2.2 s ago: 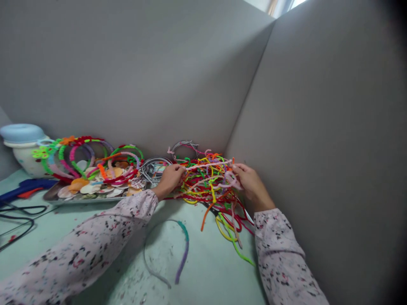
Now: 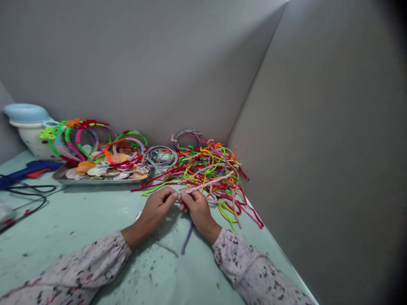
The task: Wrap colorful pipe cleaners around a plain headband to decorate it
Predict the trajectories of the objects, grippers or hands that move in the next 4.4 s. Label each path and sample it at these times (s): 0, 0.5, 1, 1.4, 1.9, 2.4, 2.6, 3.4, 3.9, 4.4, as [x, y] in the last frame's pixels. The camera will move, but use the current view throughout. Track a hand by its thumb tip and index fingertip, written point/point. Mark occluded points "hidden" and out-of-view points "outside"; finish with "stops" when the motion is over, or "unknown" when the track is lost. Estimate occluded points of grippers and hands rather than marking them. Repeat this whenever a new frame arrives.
left hand: [178, 194]/[177, 203] [181, 201]/[181, 209] [182, 203]/[183, 206] [181, 203]/[181, 207] [180, 204]/[181, 206] [180, 199]/[178, 202] [180, 203]/[177, 205] [186, 193]/[187, 194] [182, 190]/[182, 191] [179, 199]/[178, 200]
right hand: [183, 193]/[183, 197] [185, 192]/[184, 199] [187, 192]/[185, 200] [187, 192]/[186, 199] [188, 191]/[187, 198] [187, 191]/[187, 198] [187, 190]/[186, 199] [196, 183]/[195, 191] [193, 185]/[192, 194] [193, 185]/[192, 195]

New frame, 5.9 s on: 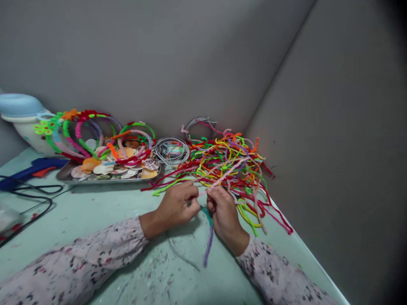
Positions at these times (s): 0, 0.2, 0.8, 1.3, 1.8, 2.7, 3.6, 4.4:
light pink pipe cleaner: [226, 175] [226, 173] [233, 181] [228, 183] [235, 182] [231, 181] [226, 179] [224, 177]
left hand: [193, 200]/[195, 204] [193, 198]/[192, 203] [190, 196]/[191, 200] [193, 195]/[193, 200] [200, 194]/[200, 202] [199, 187]/[205, 198] [199, 200]/[200, 201] [205, 196]/[207, 203]
right hand: [209, 188]/[211, 197] [208, 188]/[208, 192] [211, 183]/[211, 195] [213, 182]/[212, 193] [212, 183]/[212, 195] [215, 183]/[213, 193] [214, 183]/[212, 194] [214, 184]/[209, 188]

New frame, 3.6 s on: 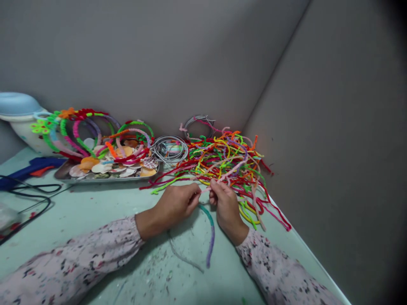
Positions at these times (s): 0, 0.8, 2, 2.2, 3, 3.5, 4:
light pink pipe cleaner: [225, 176] [222, 174] [225, 175] [228, 175] [224, 175] [221, 179] [212, 186]
left hand: [198, 197]/[198, 199] [203, 193]/[205, 200] [200, 192]/[203, 198] [202, 193]/[204, 198] [199, 189]/[196, 195] [197, 199]/[205, 187] [198, 186]/[205, 194]
right hand: [213, 181]/[211, 192] [212, 181]/[207, 186] [210, 181]/[206, 184] [210, 180]/[209, 190] [221, 176]/[215, 175] [223, 175]/[221, 183] [217, 177]/[215, 182]

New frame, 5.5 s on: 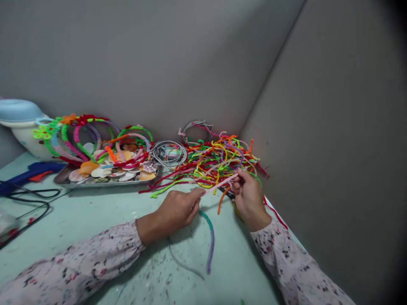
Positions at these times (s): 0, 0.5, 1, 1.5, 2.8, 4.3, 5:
light pink pipe cleaner: [216, 186] [229, 233] [223, 246] [217, 237] [237, 237] [240, 237] [239, 242]
left hand: [197, 202]/[204, 194] [197, 186]/[199, 188] [199, 191]/[197, 196] [197, 188]/[197, 193] [200, 192]/[200, 194] [193, 193]/[198, 195] [198, 189]/[193, 197]
right hand: [238, 169]/[237, 173] [212, 185]/[214, 194] [197, 200]/[200, 209] [197, 198]/[199, 209] [205, 199]/[209, 208] [204, 200]/[208, 208] [201, 200]/[204, 208]

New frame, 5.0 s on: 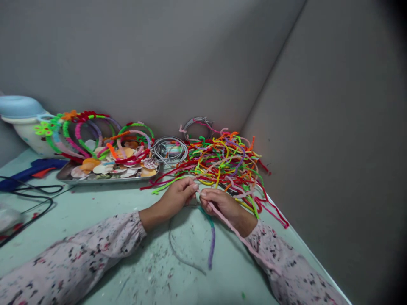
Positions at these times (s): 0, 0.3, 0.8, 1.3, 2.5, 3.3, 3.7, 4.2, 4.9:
light pink pipe cleaner: [240, 237] [211, 223] [204, 199] [205, 194] [216, 186] [227, 171] [233, 169] [234, 166] [220, 167]
gray headband partly wrapped in purple and teal: [203, 210] [203, 210] [203, 210] [203, 210] [203, 210] [203, 210] [203, 210] [203, 204] [204, 201]
left hand: [199, 185]/[194, 194] [199, 182]/[201, 187] [206, 197]/[204, 204] [206, 196]/[203, 201] [203, 198]/[203, 202] [202, 190]/[203, 191] [200, 207]/[197, 204] [196, 202]/[198, 203] [201, 198]/[200, 199]
right hand: [202, 196]/[205, 204] [213, 179]/[210, 184] [225, 172]/[223, 175] [230, 169]/[229, 174] [244, 163]/[242, 170] [204, 186]/[202, 185] [213, 181]/[210, 187] [212, 182]/[209, 188] [206, 188]/[206, 194]

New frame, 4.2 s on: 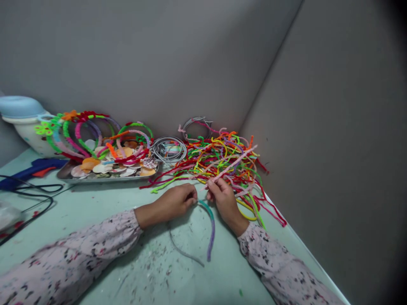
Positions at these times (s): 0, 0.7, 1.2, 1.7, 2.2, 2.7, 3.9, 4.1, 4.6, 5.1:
light pink pipe cleaner: [231, 165] [218, 166] [217, 163] [210, 160] [208, 161] [207, 161] [208, 160] [211, 159] [207, 162] [208, 163]
right hand: [210, 181]/[207, 187] [204, 187]/[204, 193] [203, 187]/[203, 193] [200, 191]/[198, 189] [202, 196]/[198, 189] [202, 198]/[197, 189] [201, 190]/[199, 188] [201, 191]/[199, 189] [200, 191]/[200, 192] [200, 190]/[200, 193]

